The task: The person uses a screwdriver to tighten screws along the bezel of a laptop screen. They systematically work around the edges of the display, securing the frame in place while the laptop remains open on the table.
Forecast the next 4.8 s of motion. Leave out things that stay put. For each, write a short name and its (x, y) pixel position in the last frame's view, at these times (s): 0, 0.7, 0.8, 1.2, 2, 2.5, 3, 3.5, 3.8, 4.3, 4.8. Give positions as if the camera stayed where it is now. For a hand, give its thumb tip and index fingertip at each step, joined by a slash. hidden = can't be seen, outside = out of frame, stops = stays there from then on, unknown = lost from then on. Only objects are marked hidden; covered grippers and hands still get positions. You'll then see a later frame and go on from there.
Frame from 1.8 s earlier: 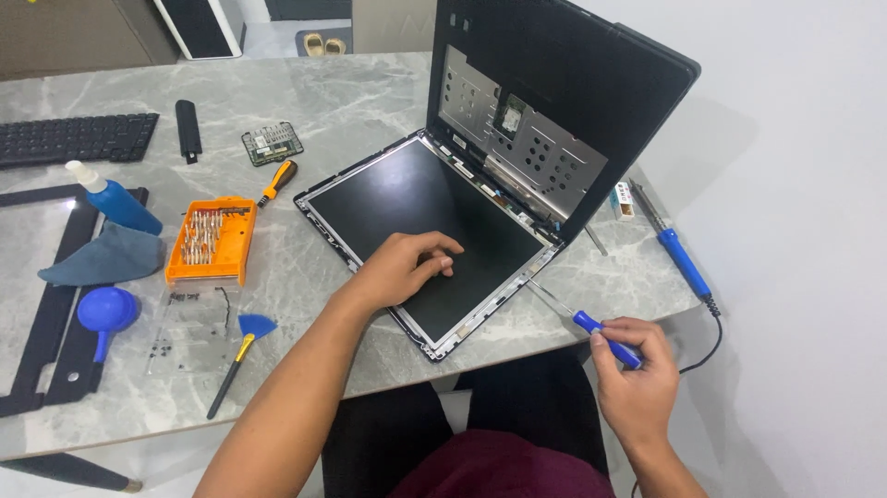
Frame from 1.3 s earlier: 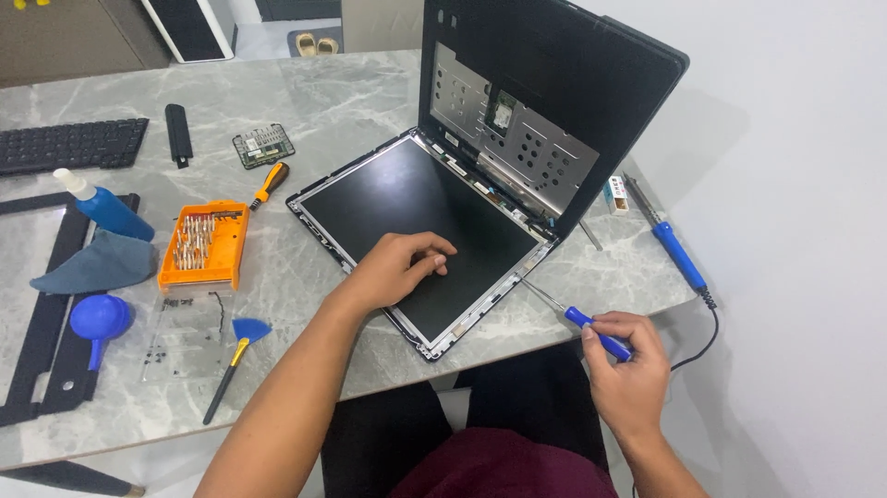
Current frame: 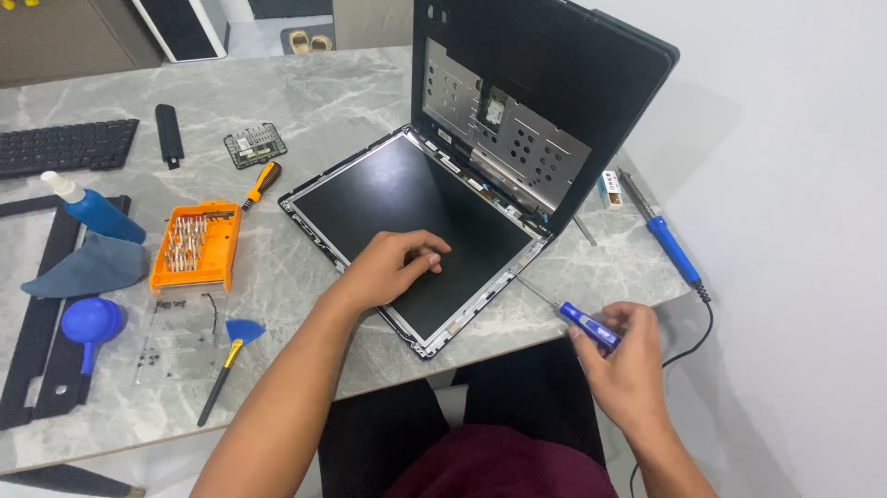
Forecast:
right hand: (575, 331)/(608, 313) (579, 322)/(572, 316) (574, 322)/(584, 303) (577, 325)/(583, 325) (575, 326)/(588, 329) (578, 322)/(580, 325) (575, 320)/(572, 313) (564, 329)/(589, 311) (580, 317)/(579, 325) (579, 317)/(576, 316) (566, 328)/(584, 327)

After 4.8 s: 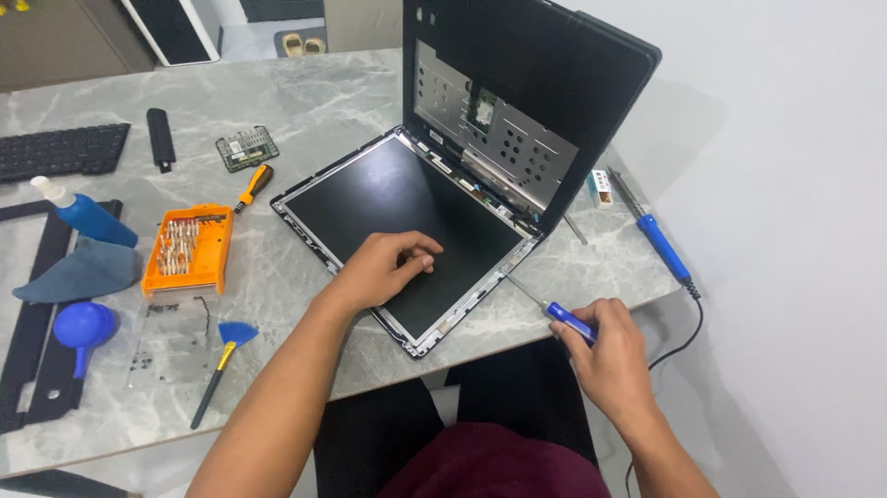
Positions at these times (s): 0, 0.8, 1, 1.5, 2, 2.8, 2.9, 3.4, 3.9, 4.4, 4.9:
blue-handled screwdriver: (553, 310) (499, 303) (501, 301) (496, 303) (498, 304) (500, 304) (499, 303) (501, 307) (494, 312) (497, 313) (503, 325)
left hand: (428, 261)/(441, 253) (436, 271)/(444, 246) (436, 275)/(447, 253) (438, 276)/(450, 256) (440, 272)/(451, 258) (438, 264)/(434, 259) (438, 264)/(434, 260) (443, 272)/(443, 266) (439, 271)/(442, 262) (445, 277)/(447, 266) (428, 284)/(432, 204)
right hand: (557, 326)/(576, 325) (513, 318)/(520, 310) (514, 317)/(521, 305) (509, 319)/(515, 310) (511, 321)/(519, 313) (511, 323)/(524, 315) (509, 322)/(523, 314) (509, 324)/(521, 314) (500, 331)/(511, 322) (503, 333)/(514, 325) (510, 347)/(522, 340)

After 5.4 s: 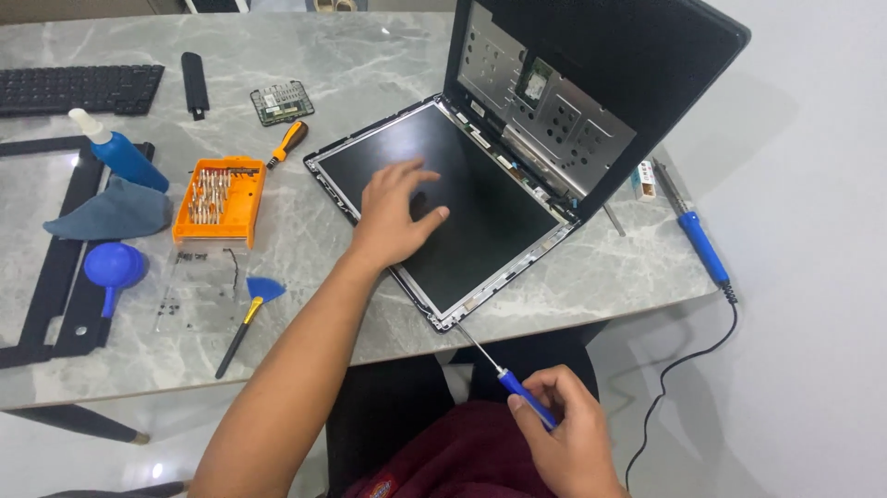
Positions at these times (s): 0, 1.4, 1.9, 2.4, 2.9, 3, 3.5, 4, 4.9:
left hand: (444, 210)/(439, 178) (454, 235)/(455, 205) stops
right hand: (514, 398)/(522, 397) (516, 389)/(506, 380) (511, 386)/(513, 393) (510, 378)/(505, 396) (513, 369)/(494, 394) (500, 373)/(510, 388) (496, 378)/(522, 388) (492, 387)/(516, 388) (496, 376)/(515, 380)

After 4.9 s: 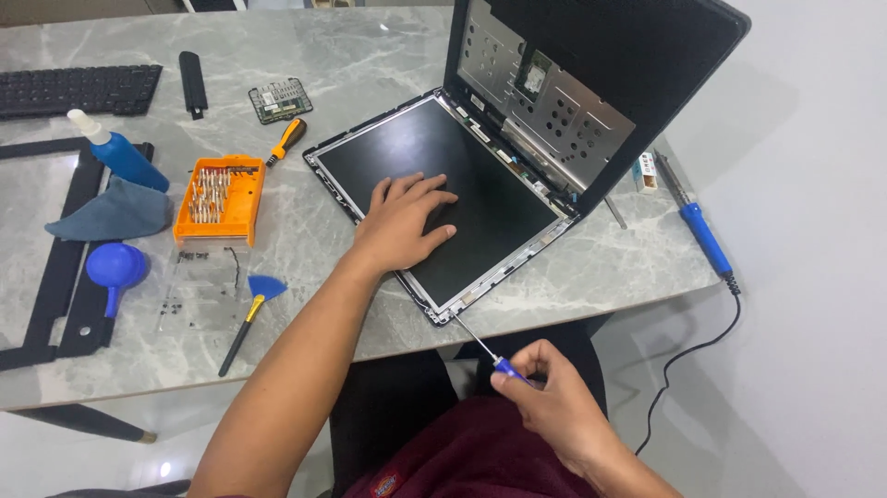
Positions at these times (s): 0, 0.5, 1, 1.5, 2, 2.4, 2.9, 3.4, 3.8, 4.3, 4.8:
left hand: (451, 229)/(455, 201) (459, 245)/(467, 210) (449, 323)/(435, 301) (448, 317)/(437, 303) (449, 317)/(439, 304) (450, 316)/(440, 303) (450, 318)/(438, 305) (449, 318)/(438, 307) (448, 320)/(437, 305) (445, 321)/(437, 299) (435, 327)/(433, 299)
right hand: (494, 372)/(513, 376) (504, 371)/(512, 385) (502, 376)/(506, 386) (501, 373)/(503, 379) (489, 381)/(507, 377) (500, 364)/(480, 380) (504, 366)/(492, 384) (500, 367)/(496, 379) (503, 355)/(488, 358) (503, 356)/(485, 359) (510, 359)/(486, 372)

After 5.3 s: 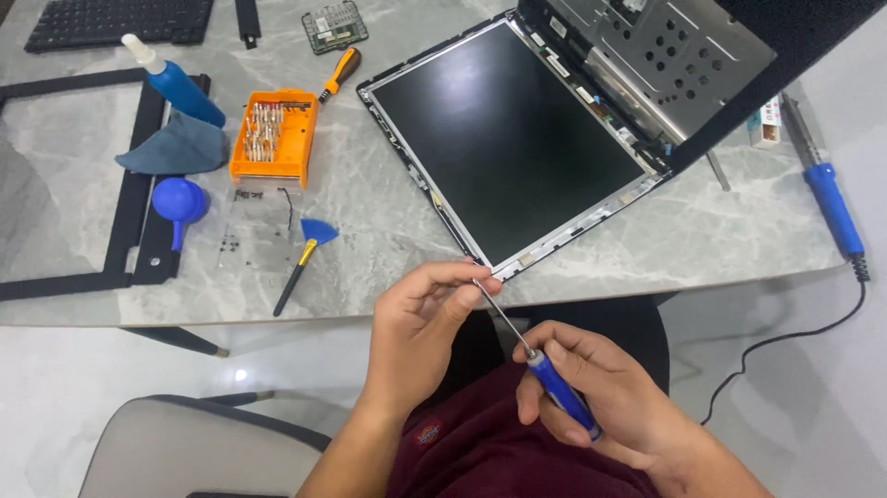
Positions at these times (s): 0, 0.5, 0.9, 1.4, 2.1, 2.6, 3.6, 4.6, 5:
blue-handled screwdriver: (535, 360) (504, 344) (463, 357) (431, 354) (268, 261) (253, 258) (232, 255) (226, 253) (230, 261)
left hand: (476, 286)/(486, 275) (427, 285)/(440, 280) (291, 280)/(285, 281) (201, 235)/(207, 223) (165, 254)/(169, 226) (171, 250)/(176, 233) (168, 250)/(175, 236) (197, 248)/(189, 238) (187, 252)/(188, 248)
right hand: (541, 344)/(518, 365) (513, 343)/(494, 342) (470, 356)/(458, 351) (432, 368)/(421, 351) (290, 275)/(271, 261) (276, 274)/(253, 257) (253, 269)/(233, 253) (249, 268)/(229, 248) (252, 276)/(232, 259)

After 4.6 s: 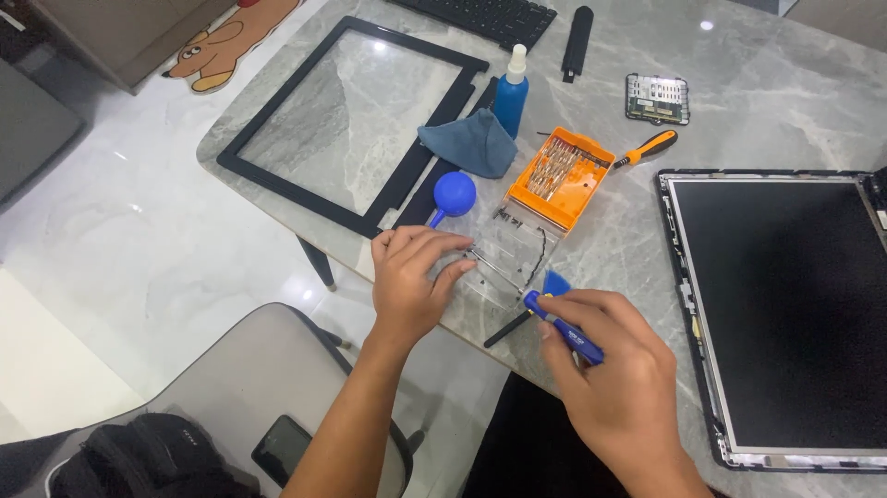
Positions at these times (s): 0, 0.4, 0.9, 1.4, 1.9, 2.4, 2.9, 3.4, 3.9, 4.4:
blue-handled screwdriver: (532, 300) (541, 315) (715, 428) outside outside outside outside outside outside outside
left hand: (477, 261)/(469, 245) (469, 262)/(472, 258) (591, 339)/(596, 341) (744, 436)/(747, 440) (816, 487)/(805, 484) (807, 479)/(805, 471) (813, 497)/(807, 489) (761, 482)/(781, 424) outside/(778, 423) (791, 301)/(781, 228)
right hand: (546, 327)/(539, 298) (554, 342)/(546, 316) (736, 466)/(737, 436) outside outside outside outside outside outside outside

